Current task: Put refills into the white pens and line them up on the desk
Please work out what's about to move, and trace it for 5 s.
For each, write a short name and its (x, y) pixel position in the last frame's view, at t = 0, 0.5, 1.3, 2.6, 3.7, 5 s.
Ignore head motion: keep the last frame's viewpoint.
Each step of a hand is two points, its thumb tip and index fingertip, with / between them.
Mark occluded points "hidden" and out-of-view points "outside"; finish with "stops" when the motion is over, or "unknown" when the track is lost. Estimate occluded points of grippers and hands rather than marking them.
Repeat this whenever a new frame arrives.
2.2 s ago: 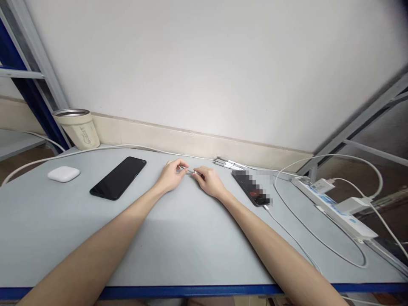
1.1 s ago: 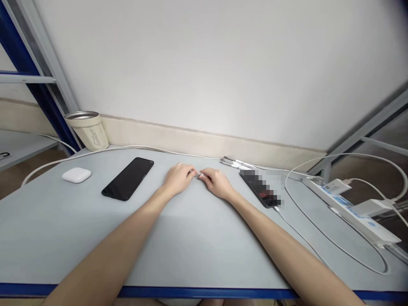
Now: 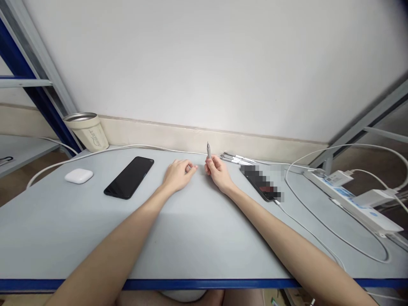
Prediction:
white pen with grey grip: (209, 155) (199, 169) (228, 157) hidden hidden hidden
white pen with grey grip: hidden hidden hidden (220, 153) (206, 170) (206, 172)
left hand: (197, 167)/(193, 170) (196, 160)/(193, 170) (200, 169)/(197, 164) (198, 171)/(198, 167) (201, 171)/(201, 168) (201, 170)/(203, 172)
right hand: (209, 159)/(207, 164) (199, 170)/(200, 177) (233, 159)/(232, 160) (210, 151)/(220, 163) (207, 172)/(208, 175) (207, 174)/(208, 177)

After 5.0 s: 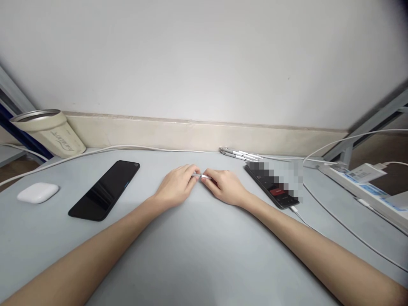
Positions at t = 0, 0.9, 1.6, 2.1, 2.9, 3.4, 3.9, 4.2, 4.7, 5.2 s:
white pen with grey grip: (203, 177) (203, 177) (203, 177) (202, 176) (203, 174) (202, 175) (208, 167) (204, 171) stops
left hand: (196, 176)/(199, 177) (197, 176)/(197, 180) (196, 175)/(196, 180) (198, 178)/(198, 179) (187, 171)/(188, 174) (190, 173)/(192, 176) (187, 167)/(187, 172) (188, 168)/(189, 171) (191, 173)/(193, 174) (185, 173)/(188, 173)
right hand: (204, 179)/(206, 182) (204, 180)/(206, 182) (204, 179)/(206, 182) (208, 178)/(201, 177) (209, 176)/(207, 179) (205, 178)/(200, 176) (212, 170)/(207, 172) (209, 173)/(205, 176) stops

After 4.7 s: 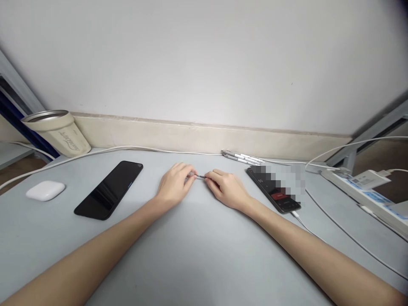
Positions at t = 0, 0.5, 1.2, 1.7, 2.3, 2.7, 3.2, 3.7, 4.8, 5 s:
white pen with grey grip: (203, 177) (205, 175) (205, 175) (204, 180) (202, 183) (203, 180) (203, 180) (204, 181) (211, 170) (202, 180)
left hand: (193, 175)/(195, 177) (188, 175)/(191, 175) (192, 174)/(196, 173) (198, 176)/(201, 174) (201, 174)/(201, 185) (198, 172)/(196, 174) (196, 172)/(195, 181) (196, 173)/(196, 183) (199, 177)/(193, 175) (194, 171)/(190, 184)
right hand: (208, 179)/(205, 181) (210, 178)/(206, 181) (211, 178)/(207, 180) (208, 180)/(201, 178) (207, 184)/(202, 184) (209, 181)/(204, 182) (209, 181)/(204, 182) (208, 182)/(204, 182) (214, 173)/(209, 170) (207, 181)/(201, 178)

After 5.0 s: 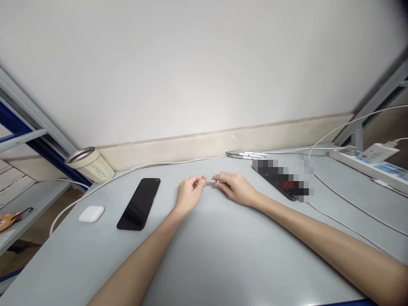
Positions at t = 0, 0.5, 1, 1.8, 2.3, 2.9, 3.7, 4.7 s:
white pen with grey grip: (214, 182) (216, 182) (214, 184) (218, 184) (209, 157) stops
white pen with grey grip: hidden hidden hidden hidden hidden (236, 155) (227, 166) (215, 183)
left hand: (205, 177)/(204, 188) (206, 180)/(207, 186) (207, 182)/(208, 186) (208, 184)/(206, 187) (196, 183)/(196, 180) (199, 185)/(199, 183) (201, 187)/(200, 184) (207, 182)/(206, 182)
right hand: (218, 183)/(212, 181) (217, 184)/(214, 183) (216, 184)/(215, 186) (218, 185)/(216, 189) (223, 152)/(223, 155) (237, 157)/(239, 158) (215, 166)/(232, 177) (212, 185)/(219, 192)

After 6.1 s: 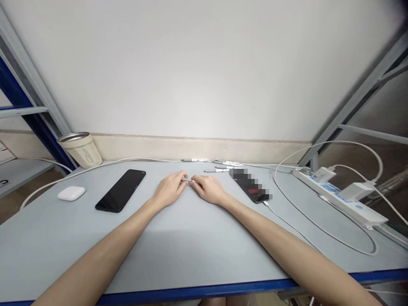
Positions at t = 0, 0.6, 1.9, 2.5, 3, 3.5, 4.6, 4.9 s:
left hand: (187, 182)/(188, 179) (187, 181)/(189, 180) (188, 182)/(187, 184) (187, 181)/(186, 184) (183, 178)/(184, 177) (185, 179)/(186, 180) (182, 175)/(184, 176) (182, 176)/(184, 177)

